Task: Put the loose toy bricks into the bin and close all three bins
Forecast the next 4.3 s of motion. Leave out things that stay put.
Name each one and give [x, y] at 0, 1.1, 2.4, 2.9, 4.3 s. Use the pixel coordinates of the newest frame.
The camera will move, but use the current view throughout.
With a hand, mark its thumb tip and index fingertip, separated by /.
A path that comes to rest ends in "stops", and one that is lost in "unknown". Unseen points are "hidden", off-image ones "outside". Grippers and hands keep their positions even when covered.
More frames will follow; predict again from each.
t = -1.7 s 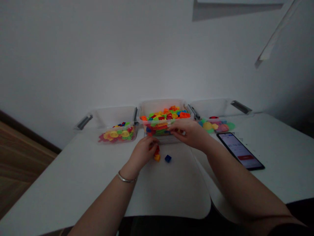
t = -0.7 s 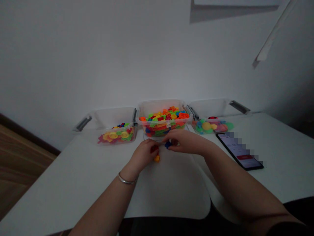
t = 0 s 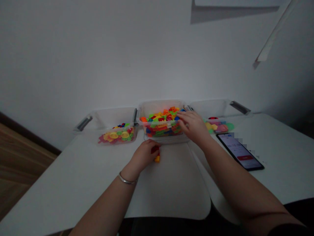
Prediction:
red-orange toy brick: hidden hidden [166, 151] [184, 114] hidden
right hand: [178, 121]/[175, 115] [167, 141]/[163, 140] [167, 149]/[165, 151] [184, 118]/[183, 120] [162, 148]/[159, 146]

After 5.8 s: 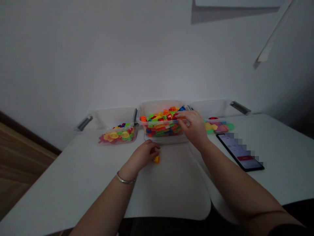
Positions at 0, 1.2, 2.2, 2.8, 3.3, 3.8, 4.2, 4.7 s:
yellow toy brick: [156, 159] [156, 159] [181, 119] [178, 114] hidden hidden hidden hidden
left hand: [156, 153]/[160, 149] [151, 140]/[154, 139] [153, 141]/[155, 141] [153, 142]/[156, 142] [154, 142]/[156, 142] [156, 140]/[157, 140] [158, 142]/[155, 138] [157, 139]/[157, 143]
right hand: [179, 119]/[175, 119] [162, 150]/[158, 152] [179, 122]/[179, 118] [178, 117]/[176, 111] [175, 120]/[172, 118] [167, 132]/[164, 131] [156, 146]/[156, 144] [160, 143]/[160, 142]

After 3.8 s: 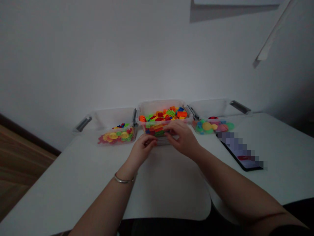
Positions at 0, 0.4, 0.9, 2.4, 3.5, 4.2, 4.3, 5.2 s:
orange toy brick: hidden [155, 141] [157, 143] [180, 116] hidden hidden hidden hidden
clear bin of toy bricks: [163, 120] [163, 120] [163, 120] [163, 120] [163, 123] [173, 163] [173, 166] [175, 183]
left hand: [156, 141]/[157, 141] [158, 143]/[154, 139] [156, 140]/[156, 143] [153, 142]/[155, 142] [143, 138]/[136, 123] [117, 149]/[133, 133] [118, 151]/[135, 137] [177, 219]/[181, 204]
right hand: [166, 133]/[163, 132] [155, 147]/[155, 145] [159, 144]/[159, 143] [179, 124]/[176, 116] [182, 124]/[186, 125] [210, 173]/[216, 176] [211, 178]/[218, 181] [201, 209]/[208, 201]

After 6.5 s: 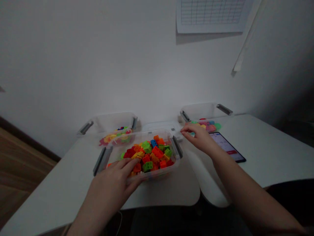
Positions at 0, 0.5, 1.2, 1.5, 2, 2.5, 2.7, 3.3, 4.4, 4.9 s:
clear bin of toy bricks: [139, 158] [130, 158] [130, 158] [131, 159] [137, 158] [150, 183] [150, 183] [150, 183] [150, 183] [150, 180]
white lid with gray handle: [161, 128] [164, 129] [164, 130] [164, 127] [163, 115] [162, 133] [152, 155] [156, 156] [149, 146] [149, 148]
left hand: [142, 174]/[139, 160] [137, 180]/[133, 158] [164, 167]/[163, 163] [166, 167]/[164, 164] [173, 169]/[172, 164] [148, 170]/[140, 163] [127, 162]/[108, 145] [116, 152]/[101, 137] [115, 155]/[115, 146] [117, 156]/[117, 148]
right hand: [183, 133]/[181, 133] [179, 140]/[178, 141] [179, 139]/[178, 141] [179, 132]/[179, 134] [185, 120]/[185, 121] [193, 144]/[195, 146] [197, 160]/[199, 162] [194, 136]/[189, 126] [182, 147]/[181, 140] [185, 147]/[182, 143]

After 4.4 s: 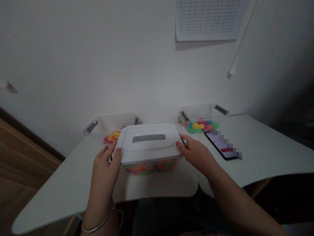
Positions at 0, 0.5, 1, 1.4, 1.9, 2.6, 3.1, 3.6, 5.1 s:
clear bin of toy bricks: [150, 164] [150, 165] [159, 168] [159, 168] [159, 168] [160, 167] [151, 165] [127, 168] [136, 168]
white lid with gray handle: [149, 140] [149, 142] [160, 144] [159, 143] [160, 143] [160, 143] [151, 144] [128, 147] [140, 146]
stack of white lids: [159, 125] [159, 125] [159, 125] [159, 125] [159, 125] [159, 125] [159, 125] [159, 125] [168, 113]
left hand: [120, 150]/[119, 143] [122, 151]/[121, 145] [128, 150]/[128, 144] [132, 150]/[130, 138] [130, 150]/[125, 139] [137, 151]/[132, 136] [151, 148]/[146, 136] [163, 151]/[162, 141] [170, 161]/[165, 148]
right hand: [178, 143]/[177, 137] [180, 143]/[178, 140] [190, 140]/[191, 133] [188, 140]/[185, 132] [189, 143]/[186, 129] [182, 144]/[181, 129] [178, 140]/[176, 128] [175, 135]/[166, 134] [194, 123]/[193, 125]

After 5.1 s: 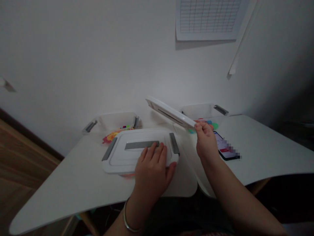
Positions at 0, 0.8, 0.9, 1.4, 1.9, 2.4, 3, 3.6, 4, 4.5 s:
clear bin of toy bricks: [140, 170] [153, 170] [152, 170] [169, 158] [168, 145] [164, 141] [162, 135] [163, 132] stops
white lid with gray handle: [142, 147] [152, 166] [151, 169] [168, 154] [167, 141] [164, 138] [162, 130] [162, 126] stops
stack of white lids: [171, 113] [153, 139] [152, 143] [170, 133] [168, 124] [165, 122] [162, 117] stops
clear bin of flower-shaped toys: [113, 127] [113, 127] [113, 127] [113, 127] [113, 127] [113, 127] [113, 127] [123, 131] [121, 135] [127, 164]
left hand: [172, 161]/[167, 148] [115, 151]/[118, 143] [114, 153]/[119, 146] [156, 156]/[147, 147] [156, 141]/[148, 134] [150, 139]/[144, 132] [150, 133]/[146, 126] [143, 130]/[134, 119] [133, 136]/[131, 135] [152, 157]/[149, 157]
right hand: [196, 124]/[195, 125] [179, 159]/[181, 161] [179, 164]/[181, 166] [191, 150]/[189, 147] [183, 141]/[179, 135] [180, 137]/[174, 135] [178, 128]/[171, 125] [173, 126]/[170, 120] [176, 123]/[173, 119] [175, 122]/[172, 120]

